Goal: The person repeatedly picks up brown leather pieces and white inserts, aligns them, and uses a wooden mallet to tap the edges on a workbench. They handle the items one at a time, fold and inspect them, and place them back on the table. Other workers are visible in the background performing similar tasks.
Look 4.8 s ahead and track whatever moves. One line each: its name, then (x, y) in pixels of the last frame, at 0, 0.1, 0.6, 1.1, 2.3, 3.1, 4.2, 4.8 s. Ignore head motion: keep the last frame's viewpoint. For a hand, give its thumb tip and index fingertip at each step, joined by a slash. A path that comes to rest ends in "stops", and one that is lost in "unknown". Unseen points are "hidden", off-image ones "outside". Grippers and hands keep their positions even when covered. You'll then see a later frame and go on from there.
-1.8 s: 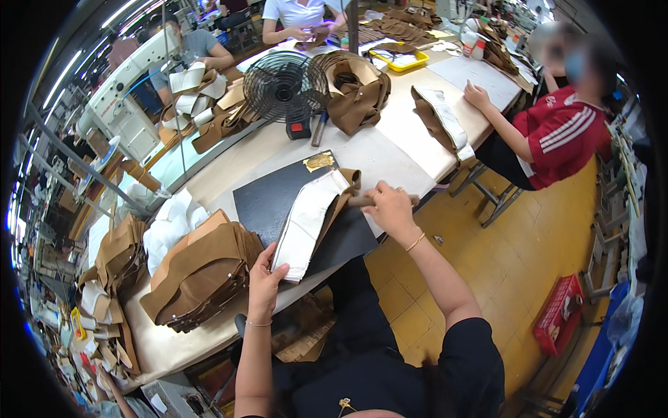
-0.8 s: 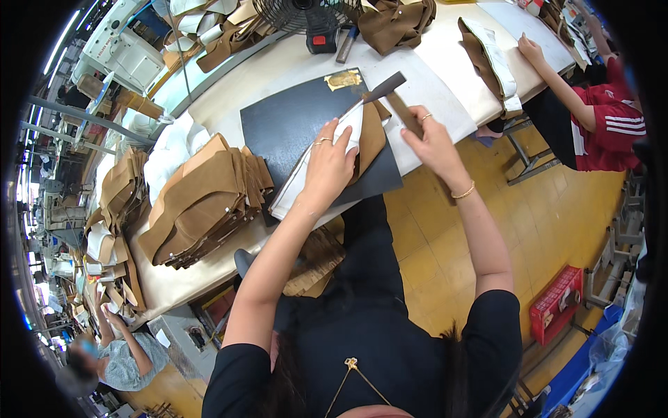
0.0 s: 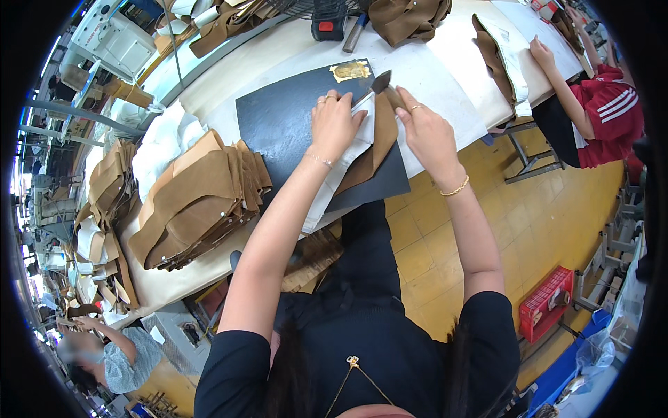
wooden-handled hammer: (404, 112) (400, 111) (405, 109) (400, 100) (389, 115) (379, 127) (364, 135) (357, 147)
left hand: (361, 113)/(349, 96) (363, 106)/(355, 92) (366, 106)/(368, 101) (370, 108)/(370, 104) (349, 119)/(350, 115) (339, 135)/(339, 127) (331, 156)/(331, 151) (328, 161)/(327, 154)
right hand: (402, 110)/(400, 89) (399, 110)/(397, 90) (401, 110)/(399, 92) (397, 97)/(392, 77) (384, 116)/(378, 93) (373, 129)/(367, 108) (356, 140)/(347, 113) (350, 150)/(339, 123)

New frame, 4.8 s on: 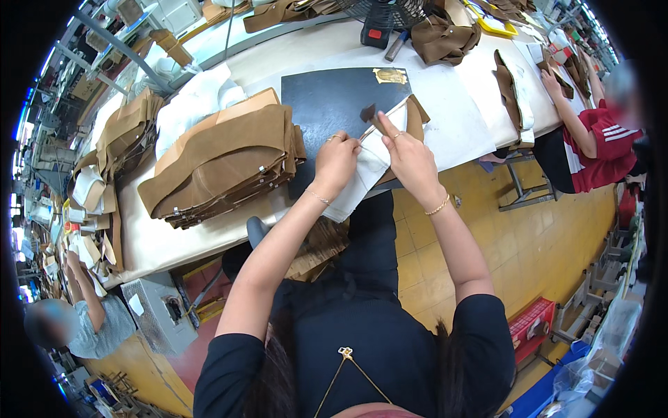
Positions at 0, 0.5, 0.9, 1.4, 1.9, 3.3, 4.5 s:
wooden-handled hammer: (391, 138) (389, 144) (384, 150) (380, 169) (390, 152) (392, 158) (388, 167)
brown leather piece with white lining: (373, 157) (373, 156) (372, 157) (371, 163) (376, 157) (385, 149) (388, 147)
left hand: (359, 149)/(358, 144) (357, 156)/(354, 151) (354, 162)/(351, 153) (349, 166)/(346, 160) (353, 158)/(352, 155) (352, 164)/(352, 162) (346, 177)/(346, 171)
right hand: (385, 139)/(380, 114) (383, 145)/(383, 117) (375, 156)/(369, 128) (376, 167)/(370, 145) (384, 150)/(377, 125) (387, 151)/(377, 129) (382, 166)/(373, 139)

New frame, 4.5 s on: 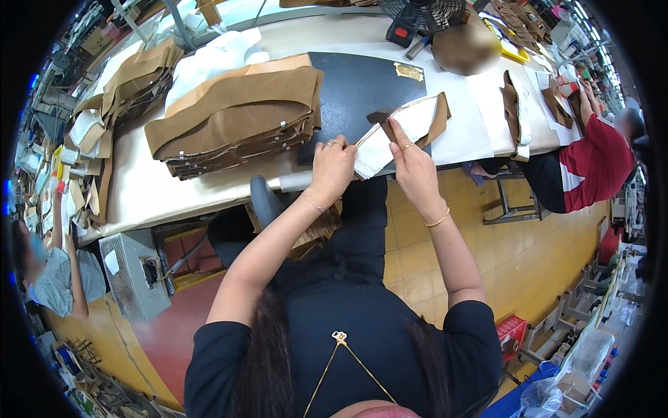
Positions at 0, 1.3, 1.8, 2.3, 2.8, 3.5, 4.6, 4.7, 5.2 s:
wooden-handled hammer: (400, 146) (379, 169) (378, 163) (368, 115) (353, 107) stops
small white insert: (112, 261) (112, 261) (112, 261) (112, 261) (116, 264) (118, 259) (352, 175) (369, 175) (459, 186)
left hand: (353, 155)/(354, 150) (352, 169)/(347, 167) (343, 176)/(334, 173) (173, 227)/(167, 225) (115, 269)/(109, 277) (114, 257)/(111, 262) (320, 178)/(350, 154) (341, 173)/(369, 152) (396, 147)/(413, 150)
right hand: (393, 147)/(389, 121) (371, 170)/(363, 142) (373, 164)/(370, 134) (360, 106)/(383, 83) (394, 120)/(403, 101) (371, 128)/(368, 118) (363, 170)/(364, 173) (375, 170)/(378, 174) (461, 180)/(474, 179)

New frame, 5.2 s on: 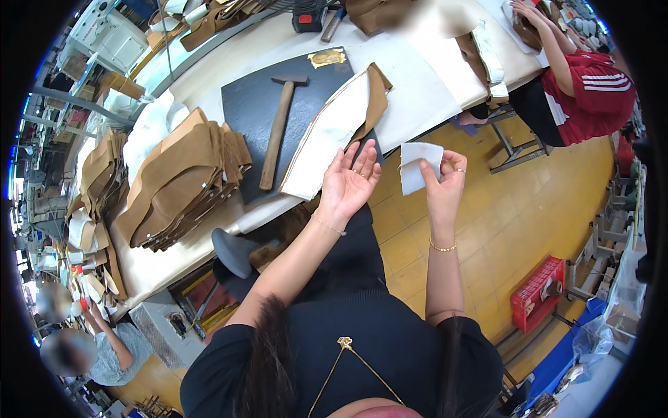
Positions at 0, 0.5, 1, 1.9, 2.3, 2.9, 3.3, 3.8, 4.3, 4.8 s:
brown leather piece with white lining: (337, 127) (336, 126) (319, 78) (293, 164) (290, 165) (292, 163) (296, 164) stops
small white insert: (420, 167) (409, 172) (423, 167) (325, 207) (322, 209) (321, 209) (321, 210) (319, 208) (322, 210) (325, 211)
left hand: (339, 147)/(357, 143) (339, 134)/(356, 127) (267, 31)/(270, 31) (292, 194)/(319, 192) (316, 201)/(327, 194) (321, 205)/(326, 195) (315, 209)/(319, 195) (312, 205)/(315, 196) (324, 201)/(323, 192) (329, 199)/(327, 192)
right hand: (421, 159)/(437, 152) (411, 165)/(426, 149) (426, 161)/(428, 156) (329, 196)/(341, 191) (328, 199)/(340, 192) (327, 198)/(339, 194) (345, 178)/(354, 178) (335, 186)/(340, 189) (338, 183)/(337, 190) (333, 193)/(343, 192)

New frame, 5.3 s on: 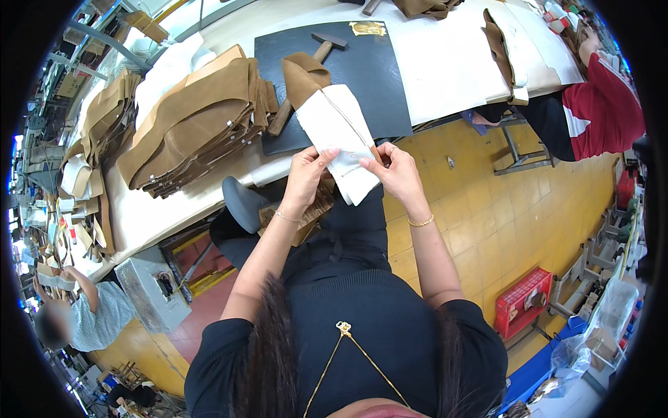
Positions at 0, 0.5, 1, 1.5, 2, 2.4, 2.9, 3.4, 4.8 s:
wooden-handled hammer: (302, 83) (302, 83) (302, 83) (302, 83) (302, 83) (302, 83) (302, 83) (302, 83) (286, 150)
brown leather piece with white lining: (332, 123) (329, 132) (320, 193) (303, 222) (244, 191) (249, 189) (257, 191) (248, 188) (251, 190)
small white insert: (352, 176) (338, 184) (312, 214) (294, 214) hidden hidden hidden hidden hidden
left hand: (335, 148)/(341, 150) (340, 180)/(341, 174) (306, 213)/(298, 209) (288, 244)/(282, 217) (231, 228)/(224, 203) (243, 221)/(224, 195) (255, 220)/(229, 194) (264, 202)/(235, 198) (268, 196)/(237, 195)
right hand: (360, 161)/(371, 159) (345, 150)/(364, 113) (321, 207)/(333, 178) (309, 179)/(308, 159) (284, 183)/(254, 178) (289, 183)/(251, 172) (284, 192)/(261, 173) (278, 209)/(262, 183) (285, 149)/(278, 134)

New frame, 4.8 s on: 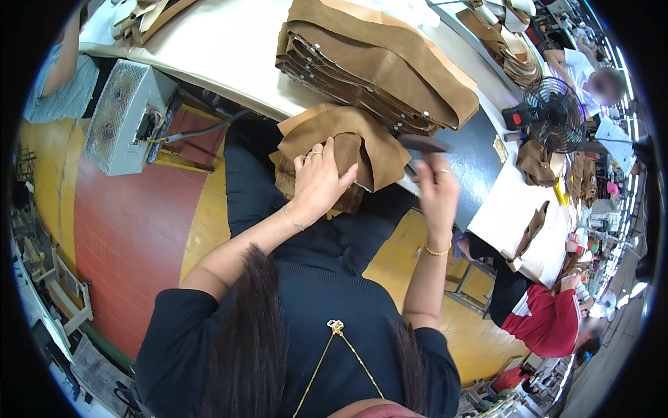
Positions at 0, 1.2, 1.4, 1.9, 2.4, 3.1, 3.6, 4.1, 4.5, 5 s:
wooden-handled hammer: (430, 172) (391, 190) (411, 187) (392, 200) (380, 214) (392, 189) (421, 160) (398, 185) (375, 208) (411, 157)
left hand: (352, 169)/(328, 138) (351, 179)/(328, 141) (351, 179)/(326, 143) (351, 182)/(327, 144) (344, 183)/(325, 144) (352, 181)/(325, 144) (350, 181)/(325, 144) stops
right hand: (417, 164)/(422, 150) (363, 169)/(362, 140) (373, 168)/(380, 136) (364, 186)/(363, 155) (358, 201)/(352, 179) (364, 175)/(364, 150) (399, 140)/(408, 116) (376, 170)/(386, 147) (352, 199)/(352, 169) (361, 143)/(351, 122)

